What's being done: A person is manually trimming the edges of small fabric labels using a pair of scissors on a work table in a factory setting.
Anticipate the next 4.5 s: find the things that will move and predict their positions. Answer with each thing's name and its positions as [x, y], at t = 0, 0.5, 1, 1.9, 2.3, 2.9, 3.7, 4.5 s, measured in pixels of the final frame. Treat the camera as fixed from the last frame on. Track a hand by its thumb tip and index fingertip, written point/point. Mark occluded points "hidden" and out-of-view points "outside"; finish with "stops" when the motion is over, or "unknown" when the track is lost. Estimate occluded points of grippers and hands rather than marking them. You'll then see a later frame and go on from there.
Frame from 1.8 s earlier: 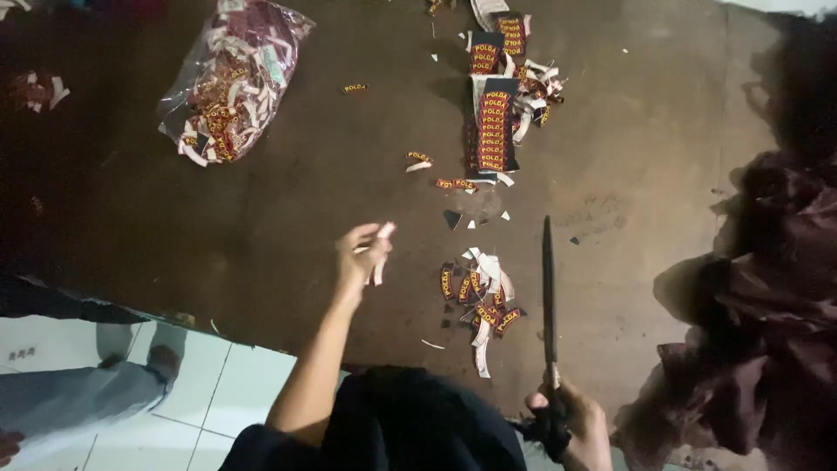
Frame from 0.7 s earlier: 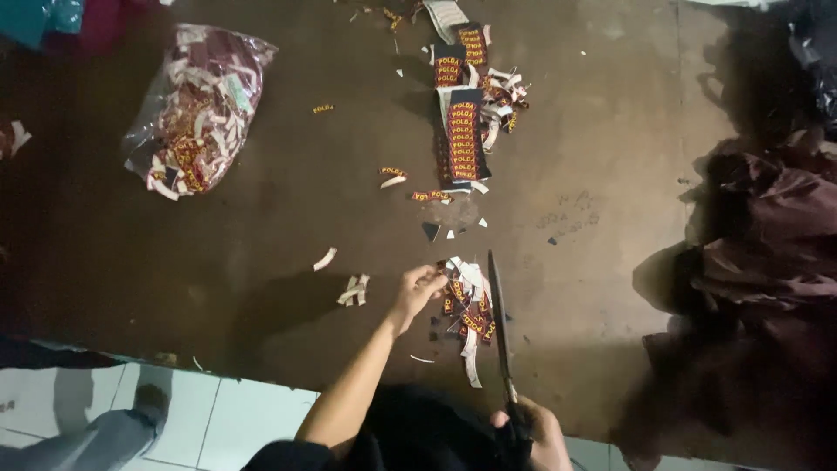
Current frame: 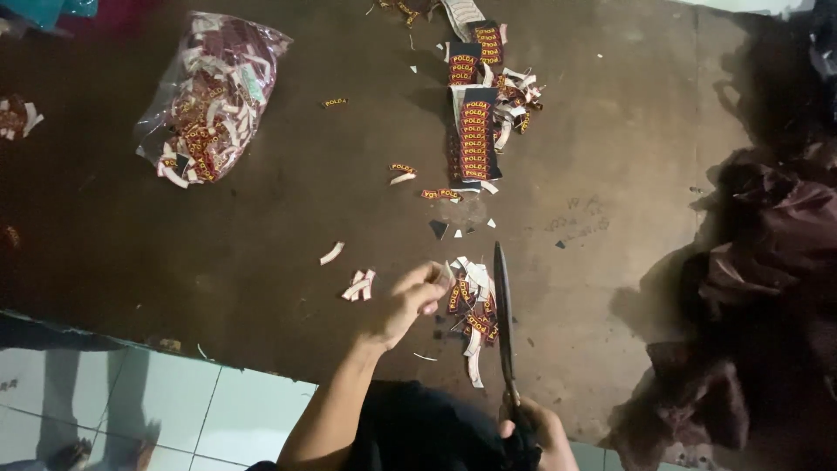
small curved fabric label: [445, 276] [452, 278] [463, 285] [454, 306] [451, 323] [448, 326] [450, 334] [448, 299]
left hand: [443, 291]/[447, 290] [450, 277]/[446, 269] [465, 292]/[463, 283] [451, 297]/[458, 287] [465, 303]/[468, 299] [462, 303]/[470, 296] [463, 310]/[475, 304] [448, 282]/[435, 268]
right hand: [494, 417]/[507, 427] [489, 422]/[490, 399] [501, 441]/[500, 439] [509, 452]/[511, 442] [505, 451]/[512, 444] [494, 440]/[509, 442] [490, 429]/[505, 435] [503, 404]/[508, 419]

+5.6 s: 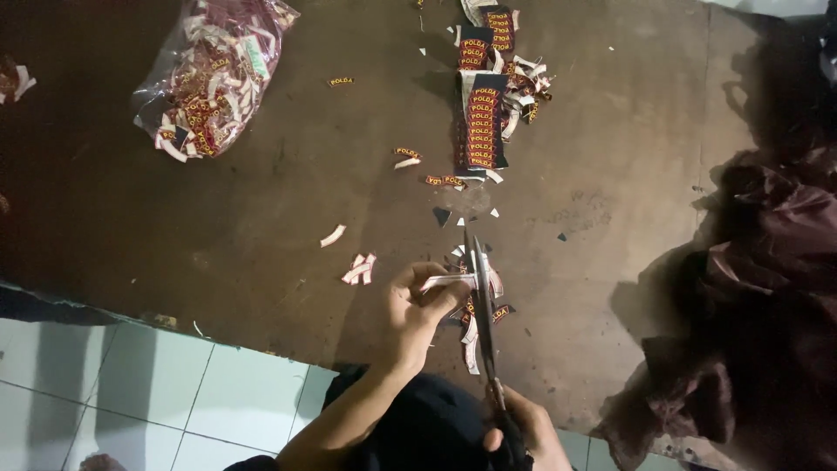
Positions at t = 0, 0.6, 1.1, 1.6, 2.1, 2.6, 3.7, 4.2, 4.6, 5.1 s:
small curved fabric label: [449, 281] [451, 279] [450, 278] [446, 277] [450, 277] [436, 262] [452, 265] [454, 267] [455, 268] [463, 277]
left hand: [463, 287]/[448, 275] [466, 289]/[459, 268] [465, 288]/[456, 272] [460, 290]/[458, 272] [470, 287]/[464, 283] [438, 274]/[431, 282] [448, 271]/[442, 252] [446, 277]/[415, 267] [446, 279]/[406, 277] [459, 286]/[416, 289]
right hand: [485, 424]/[489, 423] [487, 421]/[498, 428] [489, 425]/[501, 428] [485, 418]/[494, 428] [478, 410]/[496, 418] [476, 401]/[486, 414] [488, 427]/[483, 420] [484, 423]/[481, 419] [477, 425]/[492, 425] [477, 416]/[485, 417]

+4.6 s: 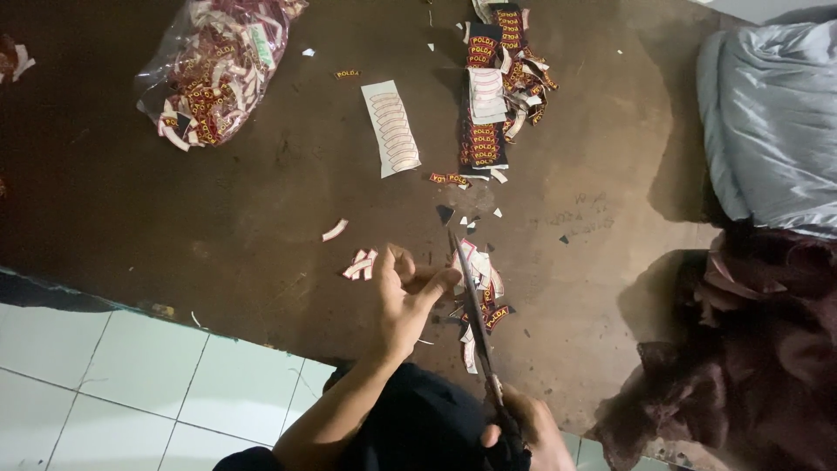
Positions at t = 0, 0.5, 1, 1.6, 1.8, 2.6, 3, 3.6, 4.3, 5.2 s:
large black-handled scissors: [484, 351] [485, 347] [490, 345] [496, 346] [499, 346] [504, 339] [508, 338] [511, 339] [521, 347] [535, 354]
small curved fabric label: [463, 267] [470, 277] [478, 284] [482, 297] [487, 301] [494, 306] [501, 313] [457, 274] [371, 283] [371, 283]
left hand: [454, 278]/[413, 274] [467, 286]/[422, 286] [475, 290]/[429, 290] [474, 286]/[479, 284] [483, 292]/[487, 284] [488, 295]/[502, 289] [499, 298]/[508, 305] [461, 273]/[452, 253] [451, 330]/[450, 308] [427, 308]/[440, 298]
right hand: [479, 425]/[492, 424] [480, 416]/[486, 417] [477, 412]/[492, 418] [484, 409]/[501, 421] [489, 410]/[501, 418] [490, 407]/[506, 410] [491, 396]/[506, 406] [489, 397]/[497, 390] [500, 390]/[505, 411] [513, 388]/[515, 414]

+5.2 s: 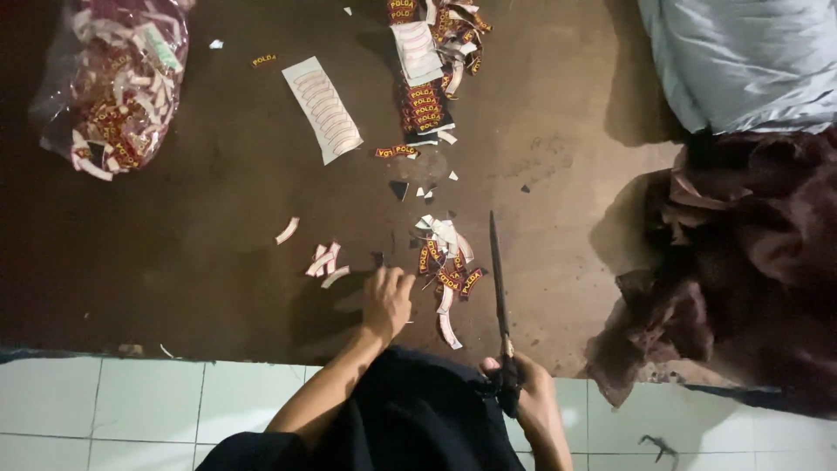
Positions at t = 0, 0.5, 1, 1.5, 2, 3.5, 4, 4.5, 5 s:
large black-handled scissors: [504, 318] [509, 322] [499, 317] [484, 317] [449, 332] [438, 327] [443, 330] [448, 336] [453, 327]
small curved fabric label: hidden [450, 271] [437, 248] [403, 265] [406, 268] [399, 285] [407, 287] [421, 288] [424, 294]
left hand: [399, 290]/[410, 277] [452, 284]/[455, 277] [447, 254]/[450, 255] [401, 281]/[402, 275] [401, 271]/[410, 271] [399, 280]/[408, 278] [407, 282]/[416, 276] [417, 284]/[430, 279] [426, 282]/[440, 280]
right hand: [485, 356]/[493, 381] [488, 359]/[493, 383] [482, 360]/[488, 377] [473, 363]/[479, 378] [459, 398]/[456, 396] [438, 396]/[455, 398] [444, 406]/[461, 399] [453, 413]/[463, 401] [451, 403]/[470, 398]

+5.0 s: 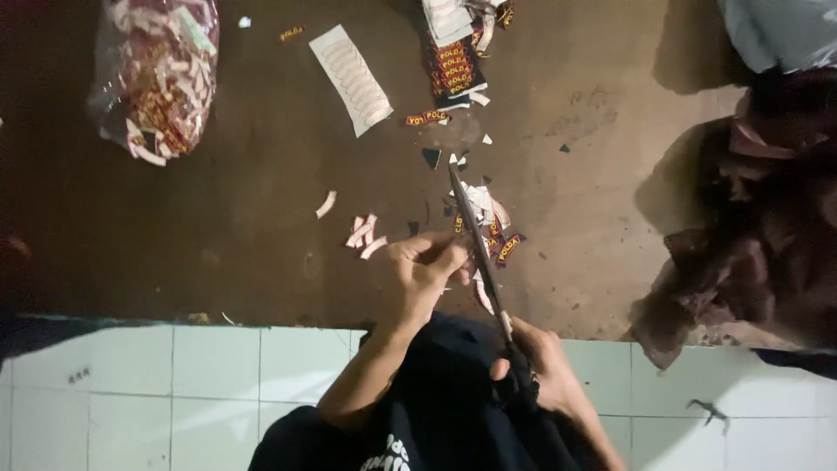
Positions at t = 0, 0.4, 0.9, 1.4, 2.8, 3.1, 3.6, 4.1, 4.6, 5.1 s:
large black-handled scissors: [492, 288] [497, 285] [523, 272] [507, 290] [498, 294] [512, 294] [503, 301] [490, 306] stops
small curved fabric label: [462, 255] [472, 252] [476, 231] [444, 229] [448, 234] [465, 231] [442, 208] [441, 222] [436, 220] [453, 233]
left hand: [463, 243]/[477, 242] [471, 238]/[480, 240] [465, 236]/[467, 224] [463, 237]/[460, 223] [466, 249]/[468, 227] [489, 241]/[483, 233] [449, 230]/[445, 225] [441, 239]/[443, 228] [440, 244]/[424, 224] [455, 259]/[427, 237]
right hand: [492, 359]/[510, 355] [493, 352]/[510, 353] [508, 329]/[526, 348] [506, 354]/[512, 356] [497, 371]/[521, 365] [500, 358]/[516, 363] [513, 376]/[509, 367] [505, 380]/[484, 354] [502, 385]/[490, 364] [503, 377]/[513, 367]

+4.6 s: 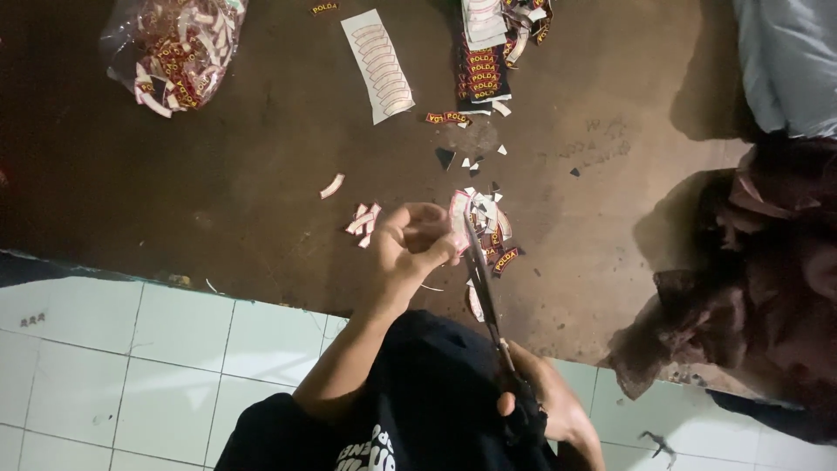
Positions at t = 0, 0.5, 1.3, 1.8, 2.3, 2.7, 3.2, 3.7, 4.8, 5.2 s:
large black-handled scissors: [489, 314] [493, 310] [493, 304] [496, 302] [498, 302] [501, 301] [505, 298] [510, 297] [561, 282] [550, 291]
small curved fabric label: [459, 220] [472, 235] [477, 235] [478, 240] [484, 250] [491, 259] [498, 268] [508, 276] [362, 217] [362, 217]
left hand: [459, 244]/[446, 222] [471, 262]/[445, 235] [470, 262]/[445, 236] [479, 263]/[471, 240] [479, 255]/[488, 257] [489, 256]/[499, 256] [491, 259]/[503, 267] [498, 262]/[510, 278] [434, 241]/[434, 230] [474, 254]/[475, 248]
right hand: [500, 393]/[482, 370] [501, 385]/[506, 376] [492, 376]/[506, 375] [490, 373]/[502, 371] [493, 374]/[502, 369] [492, 370]/[502, 366] [488, 361]/[507, 362] [492, 356]/[510, 359] [532, 322]/[532, 338] [523, 331]/[532, 356]

